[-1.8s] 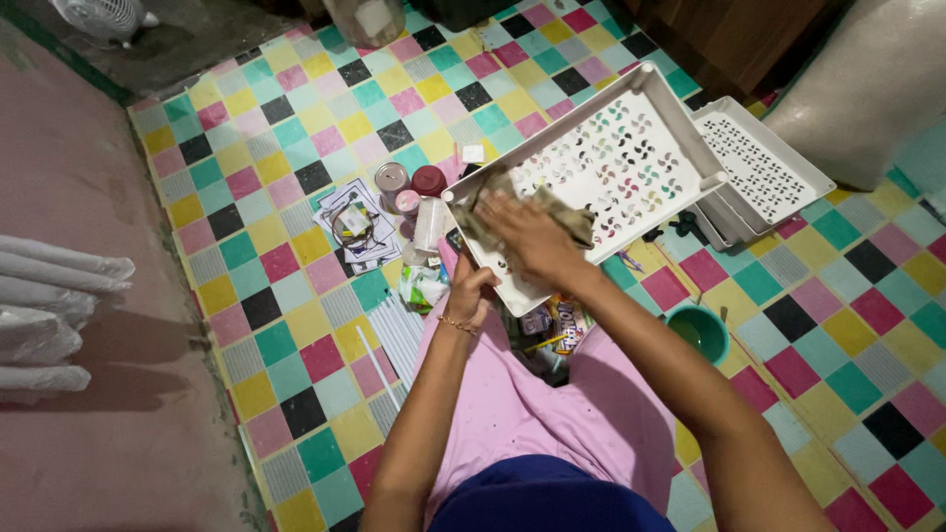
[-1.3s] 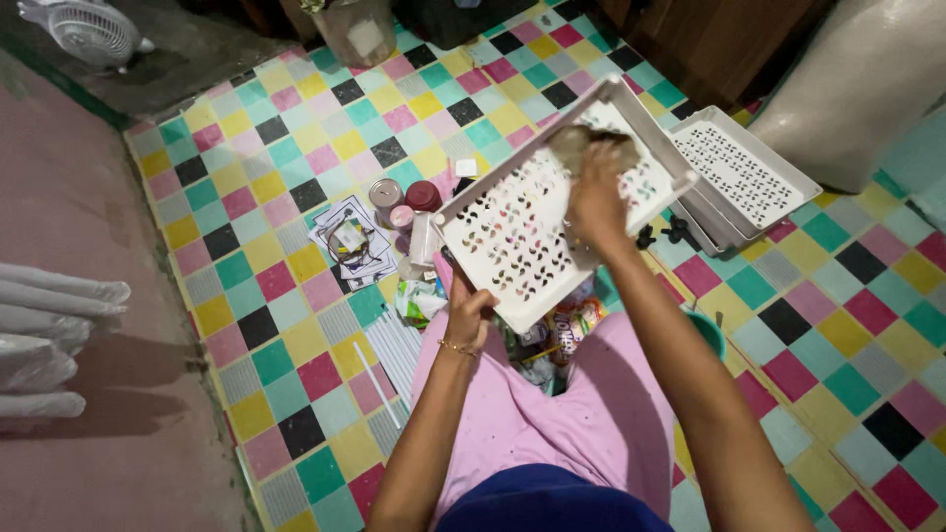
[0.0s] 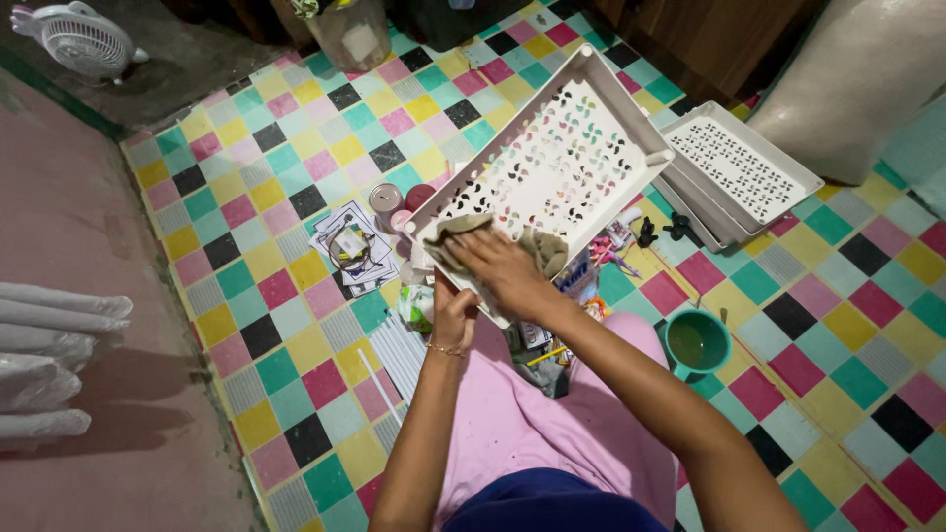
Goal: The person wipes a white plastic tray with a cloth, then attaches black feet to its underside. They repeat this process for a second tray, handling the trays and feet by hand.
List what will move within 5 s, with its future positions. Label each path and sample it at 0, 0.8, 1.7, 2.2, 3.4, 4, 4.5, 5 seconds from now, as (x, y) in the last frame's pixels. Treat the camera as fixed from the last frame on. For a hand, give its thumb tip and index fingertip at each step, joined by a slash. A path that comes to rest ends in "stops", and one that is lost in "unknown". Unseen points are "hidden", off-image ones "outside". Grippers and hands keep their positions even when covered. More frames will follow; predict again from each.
white perforated plastic tray: (540, 180) (518, 172) (501, 193) (499, 198) (492, 186) (511, 189) (552, 179) (547, 206)
olive-brown cloth: (491, 248) (555, 183) (527, 191) (537, 163) (494, 211) (520, 230) (477, 291) (505, 194)
left hand: (473, 297)/(447, 249) (478, 292)/(447, 245) (470, 310)/(446, 262) (473, 310)/(460, 264) (465, 310)/(445, 265) (465, 318)/(450, 272) (453, 302)/(464, 278) (453, 310)/(455, 263)
right hand: (486, 279)/(455, 241) (544, 211)/(571, 177) (519, 215)/(548, 182) (525, 162)/(559, 135) (471, 238)/(511, 196) (506, 254)/(538, 207) (495, 277)/(492, 263) (494, 233)/(484, 195)

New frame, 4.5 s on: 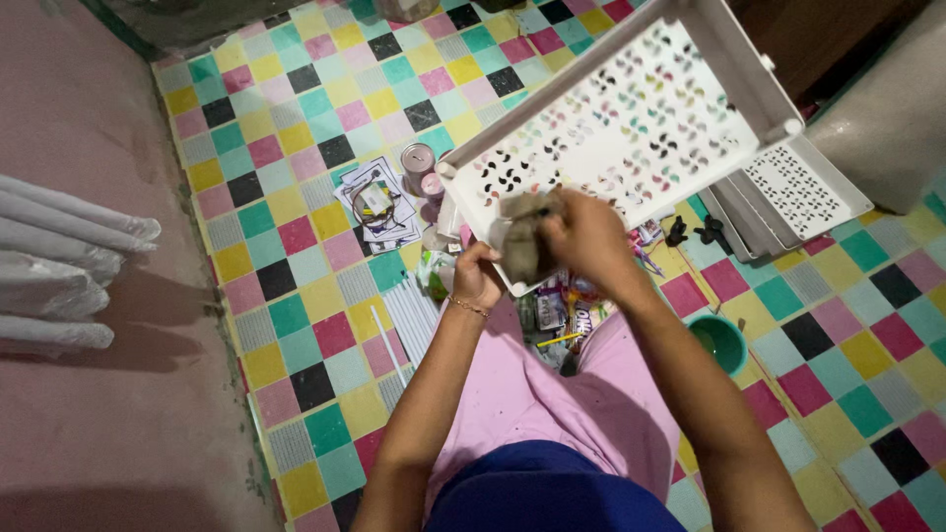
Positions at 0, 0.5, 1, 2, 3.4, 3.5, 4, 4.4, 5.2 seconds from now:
white perforated plastic tray: (618, 136) (610, 162) (615, 197) (596, 169) (568, 178) (559, 175) (451, 154) (478, 170) (559, 186)
olive-brown cloth: (528, 236) (571, 141) (541, 171) (553, 223) (599, 176) (599, 176) (599, 176) (510, 160) (556, 174)
left hand: (492, 248)/(506, 226) (495, 255)/(502, 209) (494, 260)/(498, 209) (485, 215)/(486, 187) (491, 242)/(478, 198) (486, 242)/(475, 202) (420, 238)/(392, 206) (427, 248)/(411, 213) (462, 256)/(464, 218)
right hand: (550, 223)/(547, 211) (551, 181)/(550, 139) (502, 214)/(485, 181) (540, 270)/(524, 258) (523, 229)/(535, 229) (531, 229)/(540, 228) (568, 215)/(569, 207) (541, 195)/(545, 163) (525, 186)/(512, 154)

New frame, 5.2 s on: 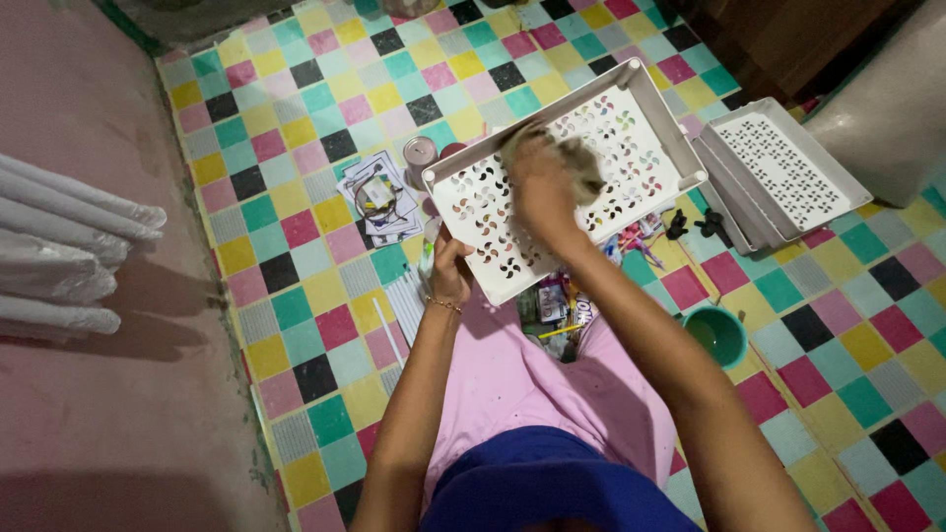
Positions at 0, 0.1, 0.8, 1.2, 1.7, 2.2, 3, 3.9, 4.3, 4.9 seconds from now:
white perforated plastic tray: (562, 177) (571, 179) (564, 169) (559, 176) (591, 164) (603, 134) (722, 145) (888, 199) (874, 155) (869, 155)
olive-brown cloth: (559, 166) (524, 191) (639, 110) (653, 177) (607, 208) (669, 202) (725, 256) (875, 284) (849, 228) (828, 220)
left hand: (466, 248)/(467, 211) (467, 245)/(467, 207) (474, 241)/(472, 196) (478, 228)/(476, 189) (514, 227)/(509, 187) (539, 208)/(526, 179) (641, 188)/(642, 161) (817, 223)/(801, 216) (821, 223)/(802, 219) (803, 213)/(806, 187)
right hand: (527, 178)/(514, 146) (493, 214)/(463, 184) (631, 148)/(642, 105) (612, 198)/(641, 151) (598, 228)/(607, 184) (716, 205)/(705, 199) (770, 194)/(747, 210) (930, 247)/(907, 254) (900, 187)/(893, 193) (877, 180)/(877, 181)

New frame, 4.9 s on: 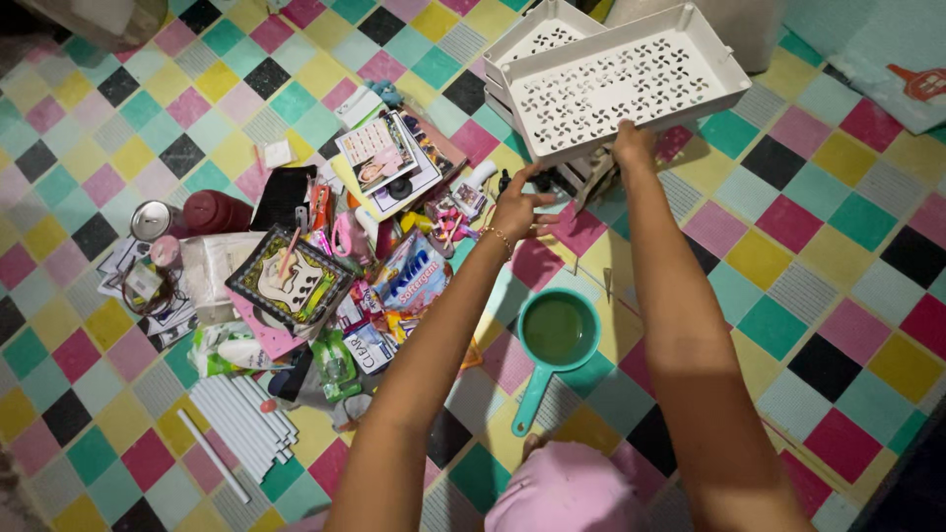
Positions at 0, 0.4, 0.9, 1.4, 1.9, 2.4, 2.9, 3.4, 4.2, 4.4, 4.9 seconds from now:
white perforated plastic tray: (621, 83) (628, 80) (660, 82) stops
olive-brown cloth: (597, 177) (606, 177) (600, 193) (587, 274) (593, 297) (606, 300) (615, 306) (666, 298) (753, 284) (774, 289) (804, 267)
teal water dipper: (559, 330) (559, 330) (559, 330) (571, 319) (576, 322) (589, 318) (620, 312) (652, 315) (767, 292) (788, 291) (811, 294)
left hand: (536, 201)/(536, 165) (526, 198)/(526, 172) (513, 249)/(521, 236) (531, 316)/(525, 299) (538, 336)/(535, 323) (553, 334)/(552, 317) (590, 323)/(592, 305) (595, 320)/(612, 298) (691, 329)/(701, 306) (716, 331)/(726, 306) (678, 306)/(688, 282)
right hand: (624, 118)/(632, 115) (630, 113)/(647, 104) (594, 167)/(593, 171) (584, 276)/(579, 259) (577, 319)/(585, 297) (596, 321)/(605, 297) (612, 321)/(626, 286) (603, 329)/(623, 286) (745, 317)/(742, 279) (770, 319)/(768, 286) (764, 316)/(770, 279)

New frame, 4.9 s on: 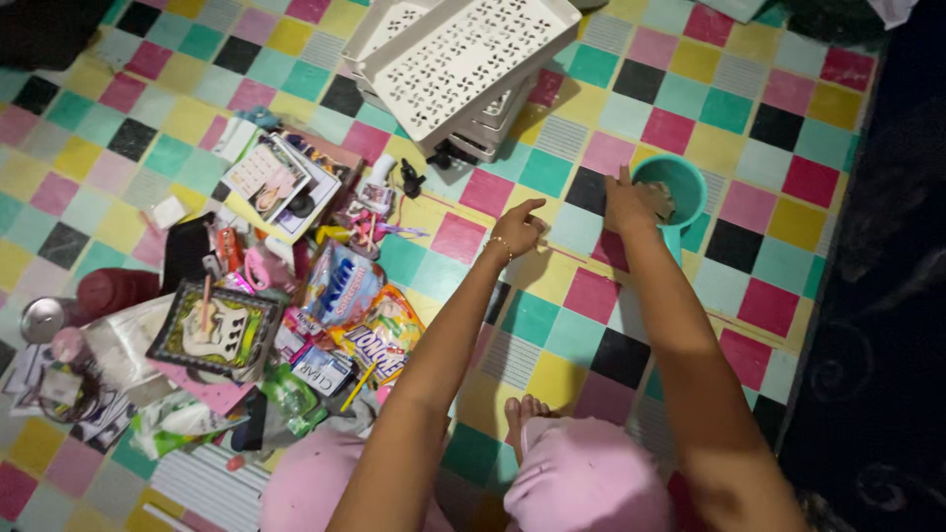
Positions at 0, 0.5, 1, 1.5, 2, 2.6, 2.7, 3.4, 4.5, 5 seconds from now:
white perforated plastic tray: (470, 59) (470, 59) (470, 59) (470, 59) (469, 12) (466, 17) (466, 18) (473, 13) (464, 94) (463, 98)
teal water dipper: (667, 192) (639, 152) stops
left hand: (539, 224)/(543, 203) (427, 153)/(440, 158) (391, 130)/(393, 137) (393, 135)/(398, 137) (388, 130)/(385, 134) (383, 134)/(387, 137) (382, 132)/(388, 135) (396, 83)/(400, 94) (351, 81)/(354, 92) (343, 83)/(344, 99)
right hand: (616, 212)/(610, 181) (502, 145)/(495, 131) (445, 106)/(441, 90) (474, 89)/(474, 84) (475, 66)/(458, 41) (466, 66)/(462, 69) (463, 66)/(458, 68) (472, 67)/(460, 65) (452, 6)/(449, 17) (443, 13)/(439, 23)

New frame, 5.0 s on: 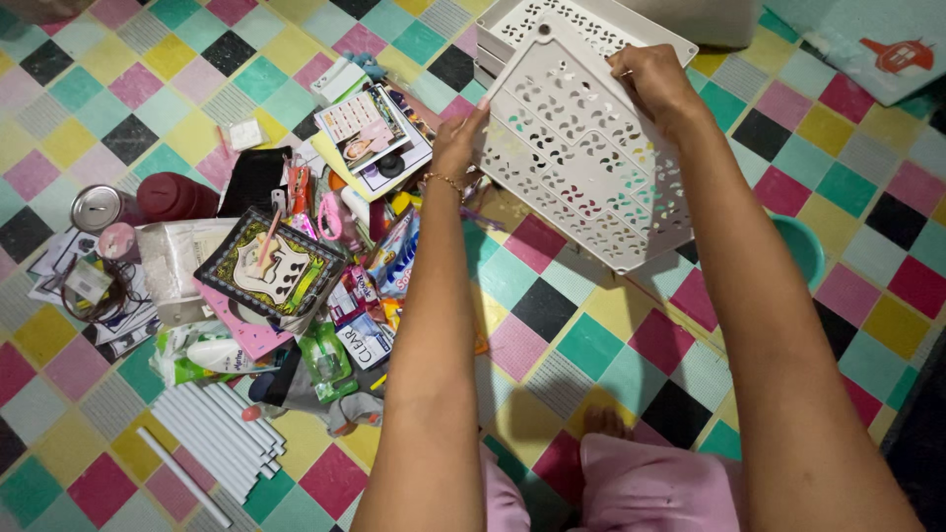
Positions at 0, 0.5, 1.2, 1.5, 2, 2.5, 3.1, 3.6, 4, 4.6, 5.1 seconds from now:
white perforated plastic tray: (591, 151) (564, 170) (457, 181) (418, 165) (396, 126) (418, 120) (406, 124) (386, 119) (381, 113) (373, 100) (383, 90)
black caster foot: (502, 176) (502, 176) (502, 176) (502, 176) (502, 176) (491, 190) (502, 197) (499, 187) (477, 170) (426, 188) (408, 188)
left hand: (483, 105)/(470, 116) (442, 127)/(467, 138) (379, 204)/(376, 178) (346, 222)/(343, 190) (336, 211)/(333, 184) (363, 192)/(354, 164) (364, 188)/(366, 170) (350, 183)/(349, 158) (350, 168)/(357, 146) (356, 145)/(365, 131) (365, 125)/(383, 125)
right hand: (620, 68)/(610, 76) (539, 144)/(524, 141) (551, 137)/(537, 130) (570, 158)/(563, 149) (540, 186)/(532, 174) (489, 210)/(490, 183) (511, 218)/(504, 192) (508, 179)/(506, 176) (480, 164)/(471, 159) (428, 183)/(422, 174) (418, 191)/(415, 179)

